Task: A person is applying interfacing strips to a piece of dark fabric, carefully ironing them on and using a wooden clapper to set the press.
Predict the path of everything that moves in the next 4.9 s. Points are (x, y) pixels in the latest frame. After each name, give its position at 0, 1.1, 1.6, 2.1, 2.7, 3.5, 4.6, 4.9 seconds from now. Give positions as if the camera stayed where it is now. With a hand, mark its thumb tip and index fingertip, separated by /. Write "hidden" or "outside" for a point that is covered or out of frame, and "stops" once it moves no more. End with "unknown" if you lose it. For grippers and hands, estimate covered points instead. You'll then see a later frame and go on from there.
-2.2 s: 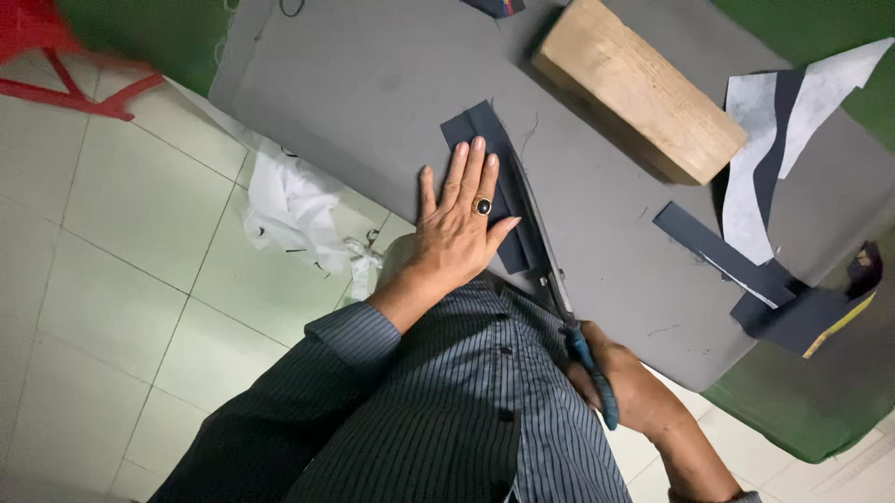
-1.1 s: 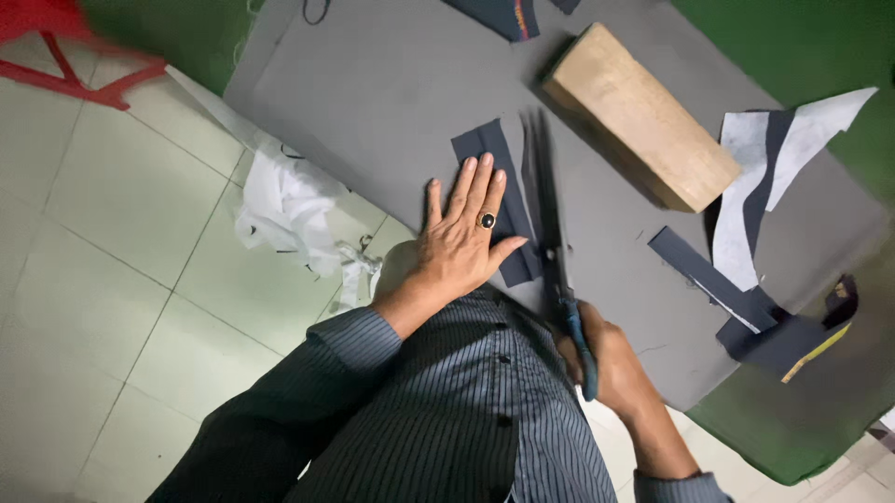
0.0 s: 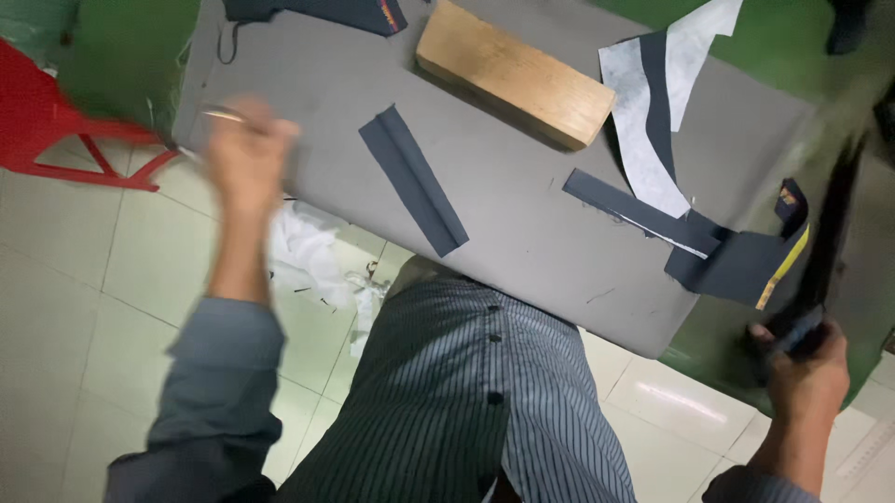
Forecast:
dark interfaced fabric strip: (414, 182) (504, 237) (449, 160) (377, 99) stops
dark interfaced fabric strip: (640, 214) (640, 214) (642, 213) (605, 265) (503, 195) (472, 220) (472, 202) (472, 201)
left hand: (291, 130)/(267, 112) (514, 232)/(515, 237) (430, 155)/(436, 142) (587, 275)/(621, 229) (493, 165)/(478, 170) (458, 185)/(411, 121) (474, 232)/(487, 226) (499, 248)/(493, 235)
right hand: (756, 330)/(808, 322) (568, 267)/(637, 216) (697, 246)/(722, 222) (620, 273)/(612, 262) (504, 258)/(538, 239) (505, 259)/(501, 258) (763, 340)/(805, 320) (801, 346)/(846, 316)

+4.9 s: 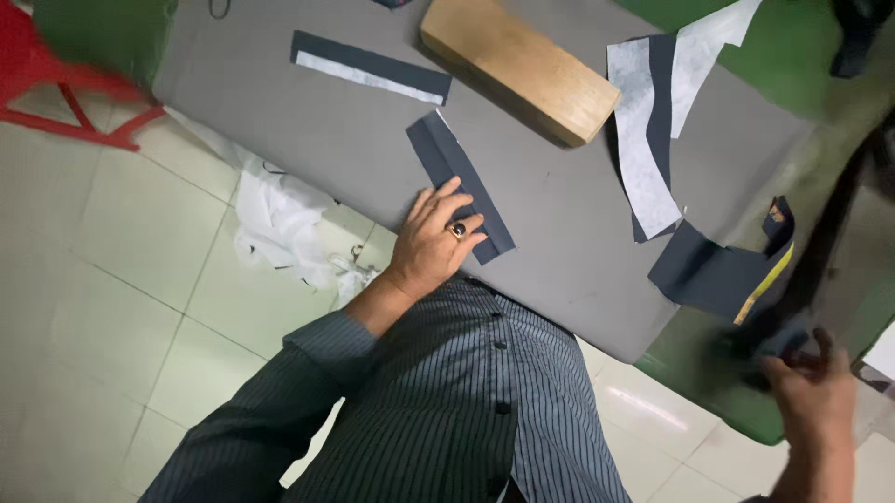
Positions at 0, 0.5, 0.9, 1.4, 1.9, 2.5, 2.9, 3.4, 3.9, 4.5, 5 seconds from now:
large tailor's shears: (808, 279) (600, 364) (565, 349) (557, 336) (556, 336) (550, 323) (543, 311) (532, 300) (523, 279) (518, 276) (511, 260)
left hand: (483, 236)/(479, 221) (489, 243)/(483, 222) (490, 247)/(477, 212) (488, 251)/(476, 210) (488, 248)/(474, 208) (490, 251)/(472, 205) (490, 250)/(472, 204) (466, 212)/(456, 178) (449, 187)/(444, 142) stops
right hand: (769, 358)/(815, 332) (630, 436)/(626, 433) (589, 427)/(590, 419) (577, 414)/(577, 385) (588, 421)/(587, 413) (579, 401)/(580, 383) (568, 389)/(573, 379) (565, 385)/(572, 372) (548, 362)/(553, 341) (543, 359)/(544, 335) (531, 345)/(543, 325)

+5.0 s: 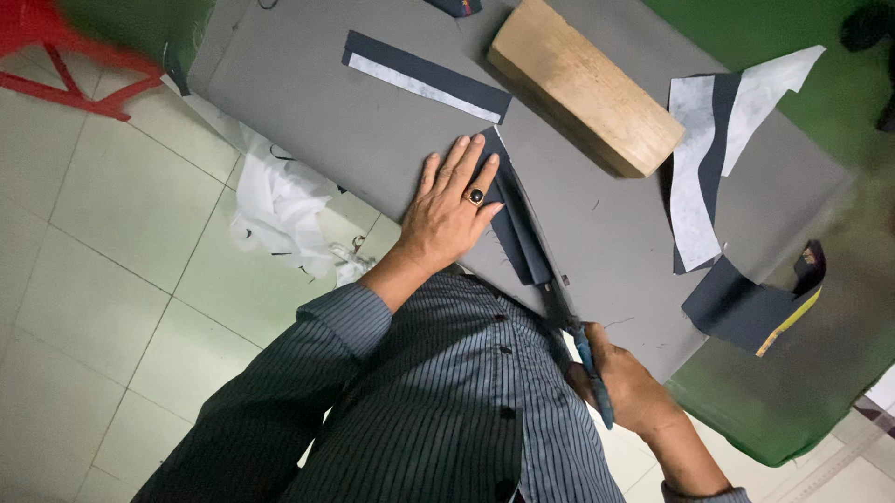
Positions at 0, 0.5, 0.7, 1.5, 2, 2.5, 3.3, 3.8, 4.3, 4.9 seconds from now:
large tailor's shears: (558, 286) (550, 277) (547, 270) (544, 262) (757, 366) (807, 377) (809, 340) stops
dark interfaced fabric strip: (427, 78) (427, 78) (427, 78) (427, 78) (427, 78) (427, 78) (434, 81) (433, 90) (464, 182) (536, 301)
dark interfaced fabric strip: (509, 207) (509, 207) (509, 207) (509, 207) (509, 207) (509, 207) (509, 207) (508, 197) (597, 279) (606, 315)
thin fabric trimming: hidden hidden hidden hidden (550, 208) (528, 153) hidden hidden hidden hidden
left hand: (500, 207)/(497, 158) (498, 208)/(496, 156) (499, 207)/(496, 157) (500, 206)/(497, 159) (523, 181)/(539, 162) (478, 141)/(485, 137) (432, 79)/(440, 41) (417, 99)/(418, 66) (468, 197)/(458, 177) (601, 296)/(574, 303)
right hand: (569, 370)/(580, 351) (565, 357)/(575, 351) (564, 349)/(576, 340) (560, 341)/(566, 328) (675, 401)/(688, 399) (753, 384)/(756, 423) (679, 301)/(690, 297) (508, 224)/(522, 227) (602, 310)/(600, 297) (599, 323)/(608, 314)

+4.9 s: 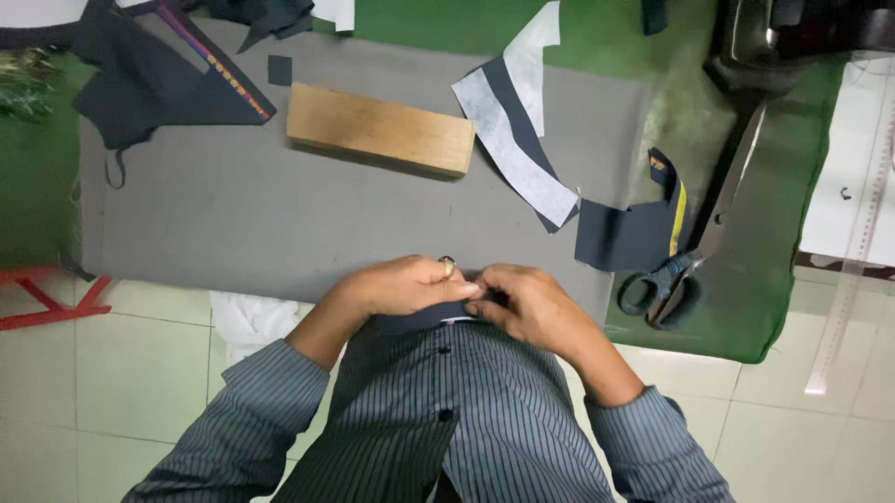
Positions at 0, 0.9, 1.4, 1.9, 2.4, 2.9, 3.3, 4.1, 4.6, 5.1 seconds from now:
large tailor's shears: (709, 231) (709, 231) (709, 231) (709, 231) (709, 231) (709, 231) (709, 231) (709, 231) (720, 213) (711, 209)
dark interfaced fabric strip: (417, 316) (391, 251) (417, 263) (438, 268) (465, 248) (499, 257) (760, 315) (859, 131) stops
dark interfaced fabric strip: (468, 302) (390, 251) (416, 264) (438, 268) (465, 248) (500, 258) (761, 316) (859, 131) stops
curved white interfaced collar piece: (509, 154) (509, 211) (473, 237) (460, 276) (488, 290) (529, 274) (781, 302) (869, 151) stops
short dark scrap with yellow selvage: (632, 232) (632, 232) (632, 232) (632, 232) (632, 232) (632, 232) (632, 232) (635, 232) (474, 231) (435, 230)
left hand: (469, 286)/(463, 300) (394, 253)/(410, 249) (435, 263)/(436, 254) (447, 264)/(458, 265) (511, 268)/(490, 257) (517, 212)/(515, 192) (545, 275)/(537, 224) (602, 242)/(589, 208) (426, 235)/(410, 222) (395, 228)/(370, 209)
right hand: (473, 310)/(479, 299) (506, 250)/(527, 266) (445, 249)/(454, 240) (435, 308)/(444, 299) (479, 340)/(484, 334) (574, 337)/(563, 327) (821, 305)/(805, 307) (725, 237)/(763, 226) (693, 230)/(737, 206) (627, 217)/(670, 196)

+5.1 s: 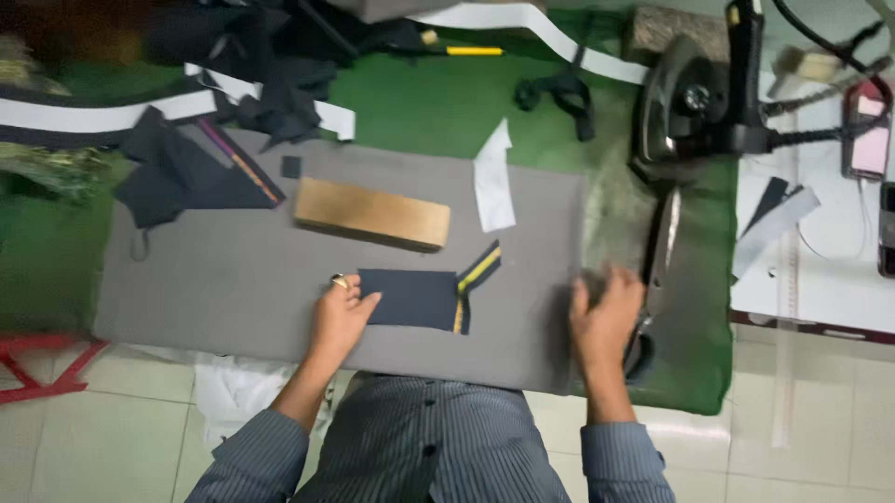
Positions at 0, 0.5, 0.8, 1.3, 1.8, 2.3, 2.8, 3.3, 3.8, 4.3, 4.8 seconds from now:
short dark scrap with yellow selvage: (415, 298) (410, 289) (415, 290) (512, 274) (513, 273) (556, 231) (563, 212) stops
long dark fabric with striped selvage: (193, 170) (193, 170) (193, 170) (208, 206) (293, 261) (329, 271) (339, 275) (440, 267) (413, 268) (385, 262) (385, 262)
wooden clapper block: (372, 215) (372, 215) (372, 215) (372, 215) (372, 215) (372, 215) (372, 215) (372, 215) (372, 215) (357, 213) (398, 180)
narrow twisted dark fabric scrap: (287, 101) (287, 101) (287, 101) (287, 101) (287, 101) (287, 101) (287, 101) (287, 101) (247, 144) (261, 297) (250, 298)
left hand: (379, 296)/(358, 280) (341, 269)/(346, 263) (247, 222)/(231, 195) (250, 255)/(234, 247) (445, 346)/(452, 326) (302, 316)/(309, 316) (275, 285)/(272, 257) (274, 175)/(262, 160) (275, 187)/(265, 178) (230, 299)/(225, 296) (323, 256)/(314, 262)
right hand: (578, 283)/(609, 265) (427, 304)/(442, 270) (449, 302)/(449, 295) (544, 275)/(571, 260) (545, 297)/(568, 299) (557, 249)/(592, 226) (475, 322)/(481, 310) (561, 292)/(576, 288) (461, 299)/(473, 275) (381, 250)/(386, 196) (381, 275)/(386, 239)

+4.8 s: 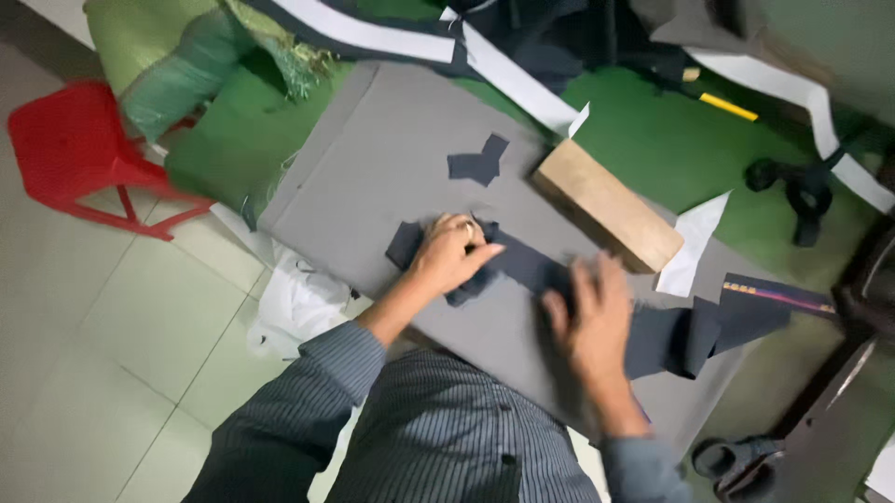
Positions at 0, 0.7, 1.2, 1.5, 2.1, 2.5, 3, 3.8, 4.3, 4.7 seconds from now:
long dark fabric with striped selvage: (559, 286) (559, 286) (559, 286) (559, 286) (559, 286) (559, 286) (576, 300) (684, 168) (717, 157) (716, 169)
wooden clapper block: (607, 205) (607, 205) (607, 205) (607, 205) (607, 205) (607, 205) (607, 205) (606, 200) (689, 155) (698, 151)
narrow twisted dark fabric scrap: (441, 265) (464, 268) stops
folded dark fabric piece: (524, 42) (524, 42) (502, 28) outside (444, 15) stops
white interfacing strip: (517, 81) (517, 81) (518, 129) (357, 129) (339, 180) stops
large dark fabric piece: hidden (629, 6) (629, 6) (629, 6) (540, 18) (478, 101) (413, 189) (335, 70) stops
dark fabric pieces with chalk marks: hidden hidden hidden hidden hidden hidden (557, 89) (569, 103) (551, 132) (532, 208)
left hand: (502, 249)/(487, 249) (561, 76)/(569, 36) (479, 66)/(457, 23) outside (509, 30)/outside unknown
right hand: (550, 292)/(576, 262) (547, 328)/(580, 296) (545, 328)/(579, 296) (549, 332)/(581, 301) (546, 333)/(579, 300) (546, 331)/(579, 299) (604, 329)/(604, 307) (612, 239)/(659, 201) (668, 199)/(732, 169) (603, 219)/(652, 186)

